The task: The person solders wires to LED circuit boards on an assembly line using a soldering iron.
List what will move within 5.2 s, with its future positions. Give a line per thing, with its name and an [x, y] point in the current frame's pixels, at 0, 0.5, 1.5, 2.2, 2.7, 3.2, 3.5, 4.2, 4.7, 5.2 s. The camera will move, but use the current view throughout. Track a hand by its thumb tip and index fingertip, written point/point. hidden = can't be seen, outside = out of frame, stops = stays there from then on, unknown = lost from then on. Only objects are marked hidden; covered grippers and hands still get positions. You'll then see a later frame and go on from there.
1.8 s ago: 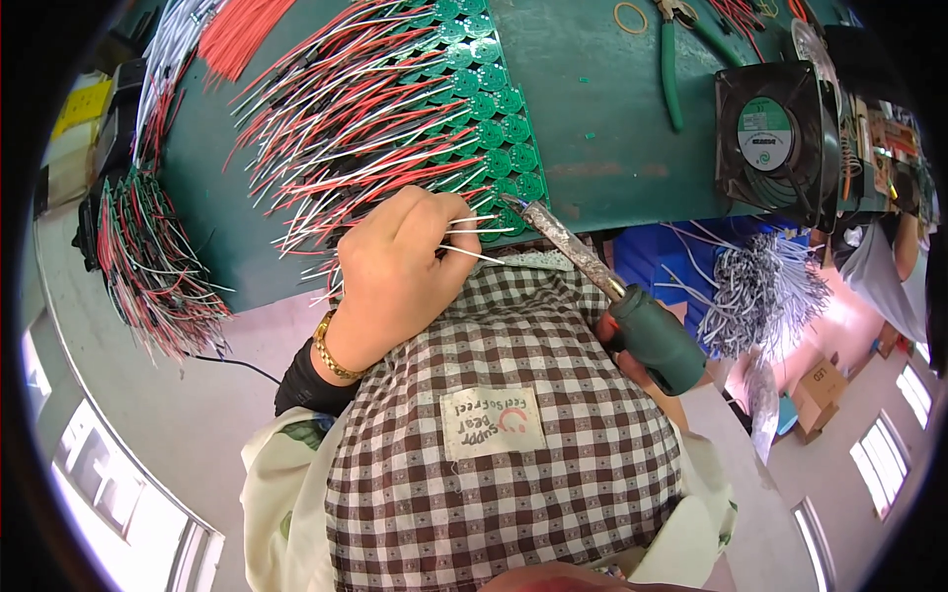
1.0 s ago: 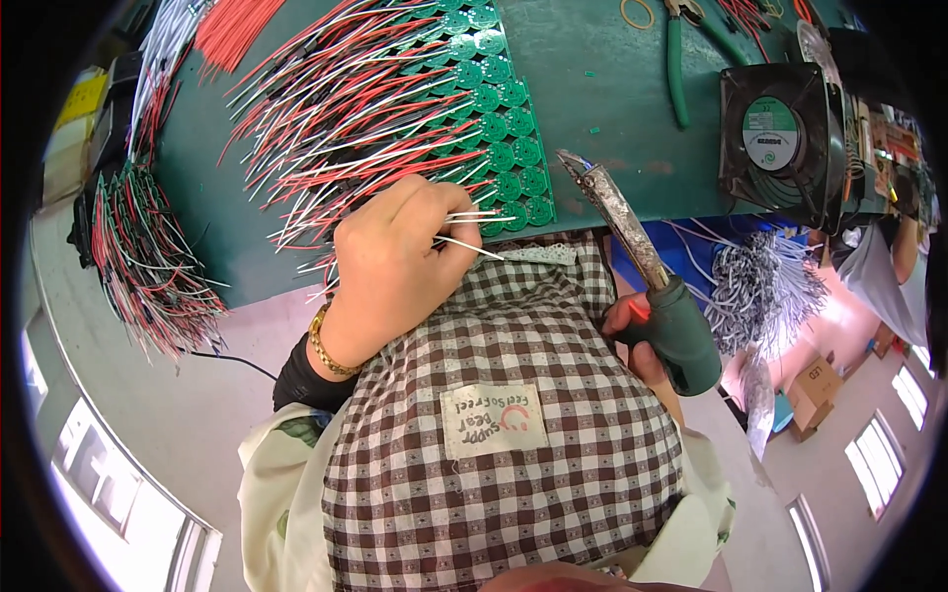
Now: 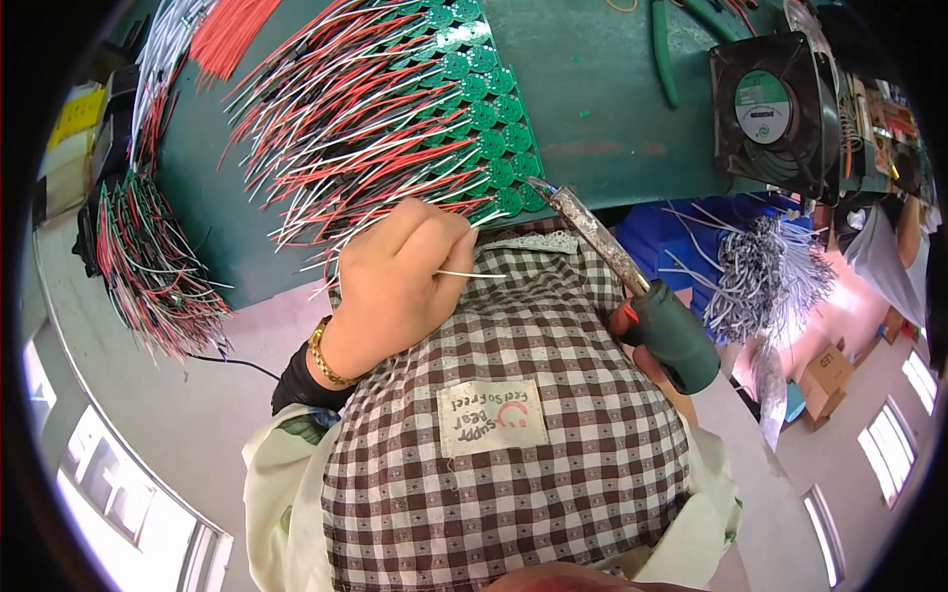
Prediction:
green soldering gun: [649, 300] [636, 305] [667, 302] [654, 310] [646, 308] [678, 301] [672, 301] [648, 289] [652, 288] [669, 271]
few short white wires: [468, 246] [471, 248] [453, 272] [491, 240] [495, 238] [495, 235] [482, 217] [496, 187] [490, 185] hidden
left hand: [464, 233]/[460, 234] [454, 239]/[454, 238] [423, 254]/[425, 251] [490, 221]/[491, 216] [482, 220]/[490, 214] [481, 221]/[482, 222] [487, 233]/[479, 197] [475, 190]/[482, 185] [471, 190]/[477, 189] [464, 189]/[471, 184]
right hand: [627, 295]/[619, 321] [613, 336]/[617, 324] [638, 349]/[630, 318] [643, 279]/[624, 324] [614, 262]/[610, 292] [640, 355]/[636, 316] [636, 351]/[629, 309] [623, 326]/[616, 311] [608, 310]/[601, 288] [633, 332]/[630, 295]

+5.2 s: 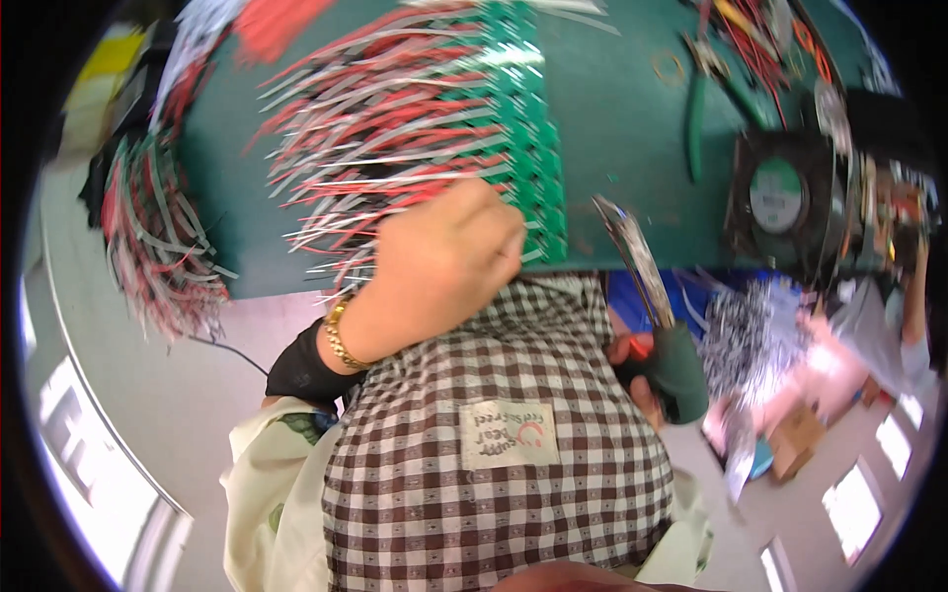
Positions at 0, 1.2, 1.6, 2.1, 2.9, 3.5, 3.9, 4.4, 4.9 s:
green soldering gun: [668, 334] [697, 218] [704, 184] [758, 98] hidden hidden [838, 46] [815, 53] [728, 99]
red and black connector lead: hidden [148, 95] [203, 96] [621, 160] [607, 125] [665, 102] [644, 73] [636, 69] [498, 25]
left hand: [503, 232]/[513, 230] [144, 97]/[146, 95] [209, 41]/[215, 51] [621, 136]/[611, 168] [662, 34]/[642, 127] [645, 76]/[628, 140] [617, 77]/[595, 87] [606, 60]/[597, 72] [488, 24]/[477, 22]
right hand: [627, 385]/[628, 350] [673, 284]/[654, 238] [650, 257]/[653, 205] [656, 180]/[687, 105] [759, 119]/[785, 12] [726, 117]/[789, 35] [677, 93]/[741, 36] [666, 91]/[725, 39] [682, 205]/[684, 141]

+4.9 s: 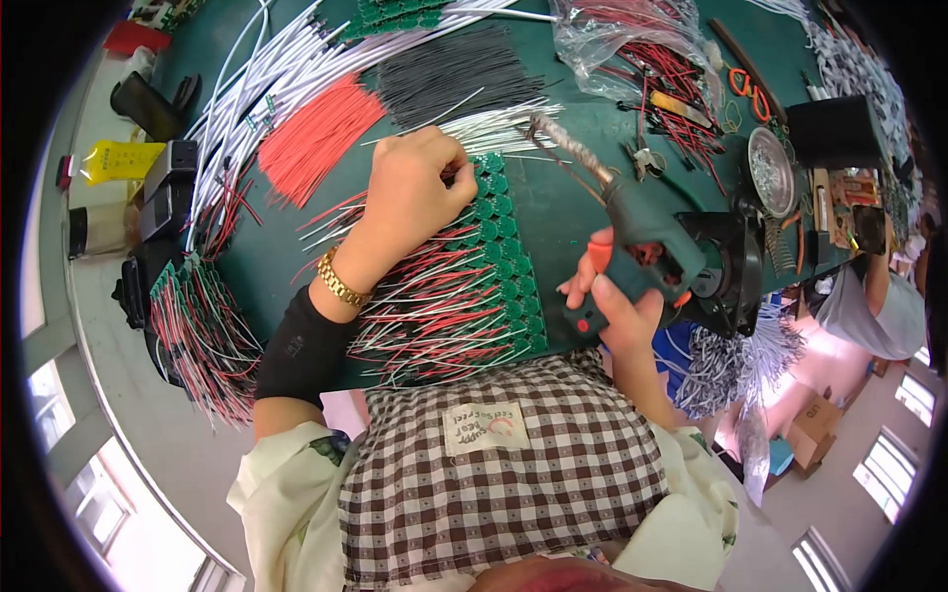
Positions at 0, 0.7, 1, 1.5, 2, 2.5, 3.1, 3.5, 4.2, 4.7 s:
green soldering gun: [625, 197] [577, 237] [576, 237] [605, 231] [586, 233] [583, 238] [575, 233] [639, 226] stops
right hand: [597, 280]/[599, 234] [567, 312]/[566, 279] [563, 309]/[563, 296] [581, 304]/[583, 259] [566, 308]/[568, 289] [560, 315]/[562, 298] [557, 311]/[560, 300] [607, 297]/[608, 253] [625, 282]/[611, 245] [621, 283]/[607, 244]

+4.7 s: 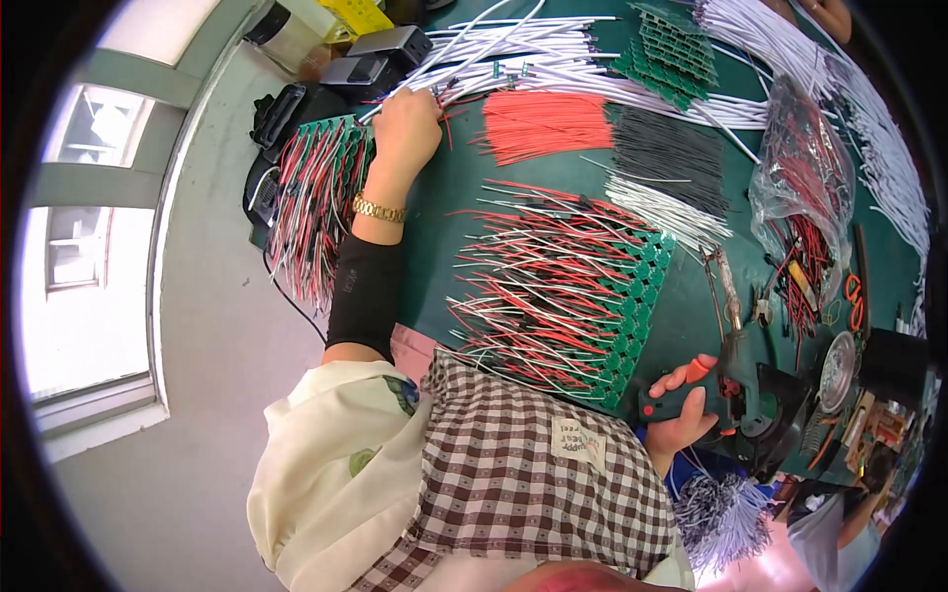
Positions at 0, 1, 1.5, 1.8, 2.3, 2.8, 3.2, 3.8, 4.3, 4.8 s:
green soldering gun: [736, 348] [688, 347] [685, 345] [702, 354] [701, 352] [694, 347] [692, 347] [734, 360] [725, 347] [726, 343]
red and black connector lead: [443, 118] [646, 250] [644, 251] [645, 251] [646, 250] [648, 250] [648, 250] [645, 246] hidden hidden
left hand: [435, 108]/[426, 109] [633, 244]/[626, 240] [633, 242]/[630, 237] [634, 242]/[630, 237] [638, 247]/[630, 238] [638, 245]/[629, 240] [638, 244]/[632, 240] [638, 244]/[631, 240] [621, 236]/[612, 229] [414, 139]/[406, 137]
right hand: [701, 388]/[704, 354] [648, 397]/[657, 385] [643, 394]/[649, 387] [659, 396]/[670, 375] [661, 398]/[674, 375] [653, 393]/[658, 388] [653, 393]/[660, 387] [683, 404]/[700, 371] [687, 382]/[697, 358] [687, 376]/[694, 353]

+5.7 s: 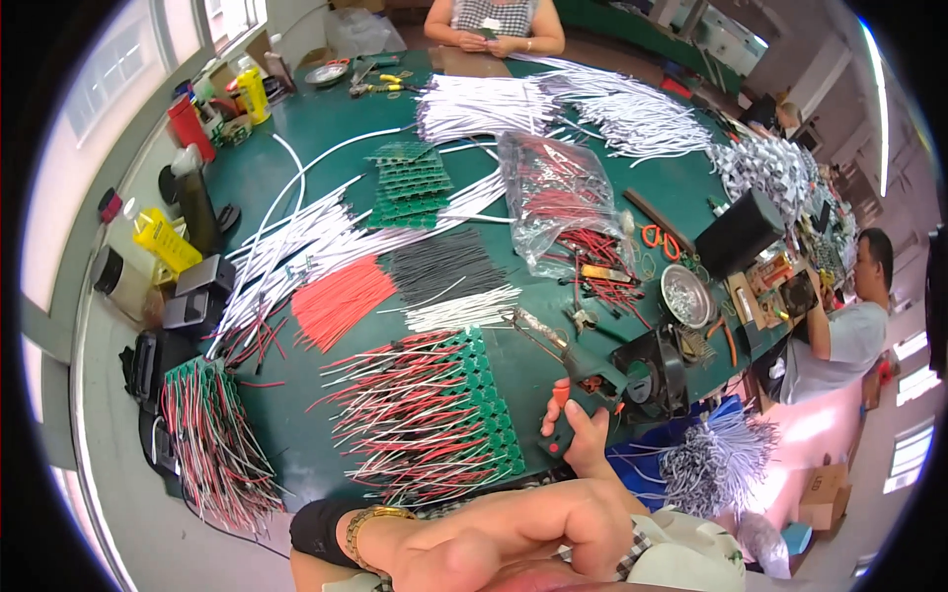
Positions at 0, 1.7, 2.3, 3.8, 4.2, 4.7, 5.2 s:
green soldering gun: [579, 360] [583, 352] [624, 394] [619, 422] [624, 424] stops
left hand: [355, 470]/[601, 572] [255, 317]/[243, 323] [534, 259]/[544, 252] [615, 257]/[615, 255] [598, 297]/[609, 248] [585, 284]/[597, 269] [592, 261]/[597, 254]
right hand: [570, 403]/[564, 385] [579, 398]/[568, 379] [597, 433]/[596, 403] [588, 462]/[594, 426] stops

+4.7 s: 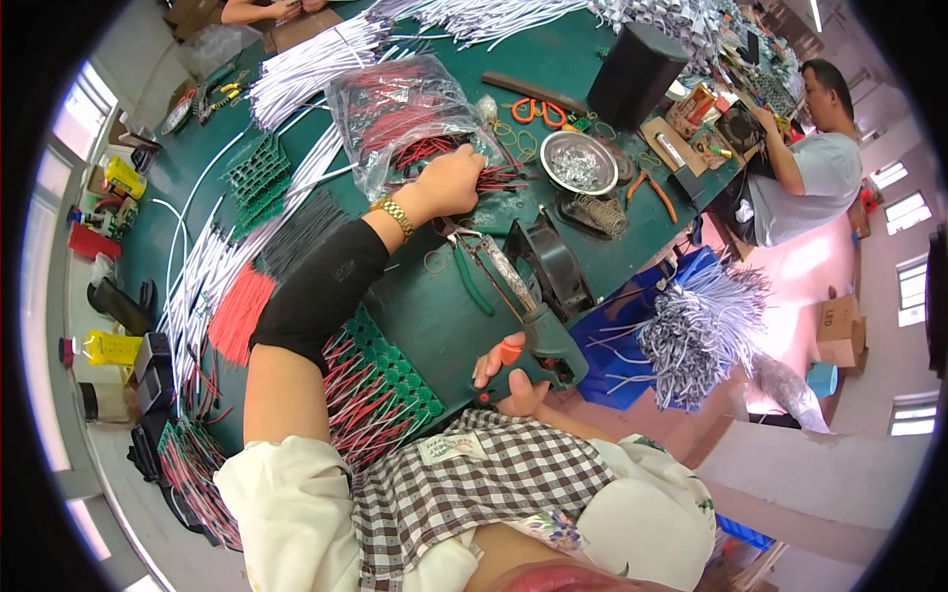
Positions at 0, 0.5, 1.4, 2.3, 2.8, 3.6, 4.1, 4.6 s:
bundle of red and black connector leads: [467, 173] [456, 162] [198, 381] stops
left hand: [467, 190]/[475, 170] [454, 167]/[460, 157] [190, 358]/[188, 365] [489, 157]/[503, 147] [500, 106]/[497, 105] [485, 186]/[481, 175] [425, 160]/[408, 145] [435, 175]/[414, 153]
right hand: [516, 377]/[510, 337] [516, 376]/[514, 338] [532, 359]/[520, 317] [512, 381]/[515, 343] [512, 382]/[514, 342] [515, 379]/[514, 343] [521, 377]/[518, 336] [522, 377]/[518, 336]

